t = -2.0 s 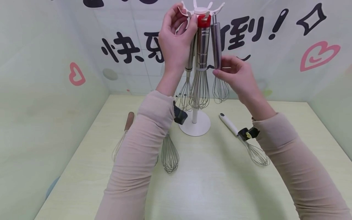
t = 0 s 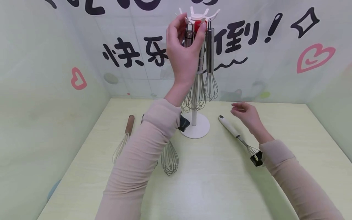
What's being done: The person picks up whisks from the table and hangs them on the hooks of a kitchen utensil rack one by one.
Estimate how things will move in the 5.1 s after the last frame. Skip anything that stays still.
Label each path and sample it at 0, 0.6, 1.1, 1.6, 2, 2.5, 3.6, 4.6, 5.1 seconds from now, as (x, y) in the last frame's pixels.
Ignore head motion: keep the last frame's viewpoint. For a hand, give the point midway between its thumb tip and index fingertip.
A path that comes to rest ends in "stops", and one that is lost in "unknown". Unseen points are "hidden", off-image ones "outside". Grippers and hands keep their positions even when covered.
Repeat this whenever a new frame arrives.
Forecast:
white utensil rack with hooks: (194, 117) (195, 117) (195, 116) (195, 116) (195, 116) (195, 116) (200, 119) (206, 122) (206, 122)
white-handled whisk: (238, 136) (238, 136) (238, 136) (236, 134) (236, 133) (236, 133) (245, 123) (255, 96) (259, 84)
right hand: (226, 107) (227, 120) (227, 126) (227, 129) (227, 129) (227, 130) (237, 118) (246, 87) (249, 73)

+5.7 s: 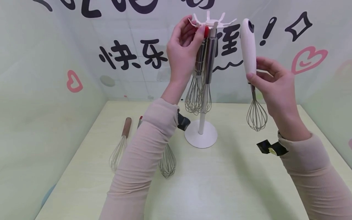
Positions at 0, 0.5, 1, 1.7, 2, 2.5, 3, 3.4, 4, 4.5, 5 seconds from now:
white-handled whisk: (252, 77) (247, 72) (240, 73) (230, 74) (226, 74) (222, 73) stops
left hand: (192, 23) (192, 23) (192, 23) (192, 24) (192, 24) (187, 25) (170, 39) (163, 62) (155, 83) (152, 94) (155, 104)
right hand: (244, 66) (240, 63) (233, 63) (224, 67) (219, 67) (218, 64) (228, 44) (231, 28) (216, 21) (212, 22) (213, 23)

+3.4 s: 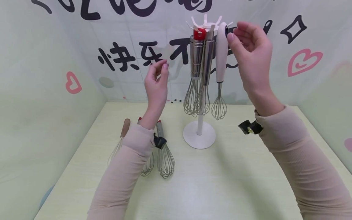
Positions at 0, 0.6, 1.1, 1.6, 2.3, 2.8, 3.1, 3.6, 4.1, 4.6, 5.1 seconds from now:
steel whisk with red cap: (164, 149) (164, 149) (164, 149) (164, 149) (164, 149) (164, 149) (163, 146) (164, 145) (164, 144) (163, 141) (162, 135)
left hand: (162, 63) (154, 84) (151, 95) (154, 105) (154, 117) (156, 124) (155, 125) (156, 125) (159, 121) (159, 117) (159, 111)
right hand: (227, 31) (213, 24) (209, 25) (210, 26) (211, 27) (211, 28) (213, 27) (217, 28) (217, 29) (216, 29) (220, 27)

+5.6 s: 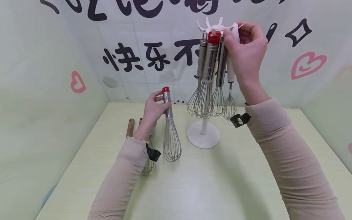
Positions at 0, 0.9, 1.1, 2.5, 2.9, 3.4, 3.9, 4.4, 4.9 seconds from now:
white utensil rack with hooks: (204, 125) (198, 126) (197, 126) (197, 127) (198, 126) stops
steel whisk with red cap: (170, 122) (171, 107) (173, 100) (176, 75) (179, 74) (181, 74) (183, 75) (184, 74) (179, 73)
left hand: (162, 97) (163, 78) (165, 70) (168, 43) (173, 43) (178, 43) (182, 43) stops
right hand: (225, 29) (217, 28) (215, 28) (210, 27) (215, 26) (216, 26) stops

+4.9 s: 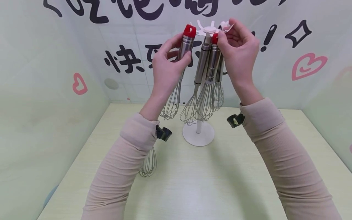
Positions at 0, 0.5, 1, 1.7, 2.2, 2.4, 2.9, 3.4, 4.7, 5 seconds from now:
steel whisk with red cap: (179, 74) (171, 74) (182, 78) (186, 78) stops
left hand: (182, 44) (182, 44) (188, 49) (189, 54) (168, 62) (163, 69) (155, 85) (150, 97) (144, 115) (145, 118)

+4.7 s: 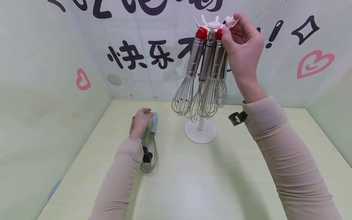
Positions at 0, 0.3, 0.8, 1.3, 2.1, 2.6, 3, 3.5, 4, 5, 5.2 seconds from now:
light blue-handled whisk: (152, 139) (152, 139) (153, 139) (153, 139) (152, 139) (151, 138) (151, 136) (153, 132) (153, 126) (158, 122) (158, 121)
left hand: (146, 112) (148, 115) (149, 119) (149, 121) (148, 120) (147, 118) (147, 116) (149, 112) (149, 105) (155, 101) (156, 100)
right hand: (221, 24) (221, 24) (222, 24) (223, 24) (223, 23) (225, 22) (226, 24) stops

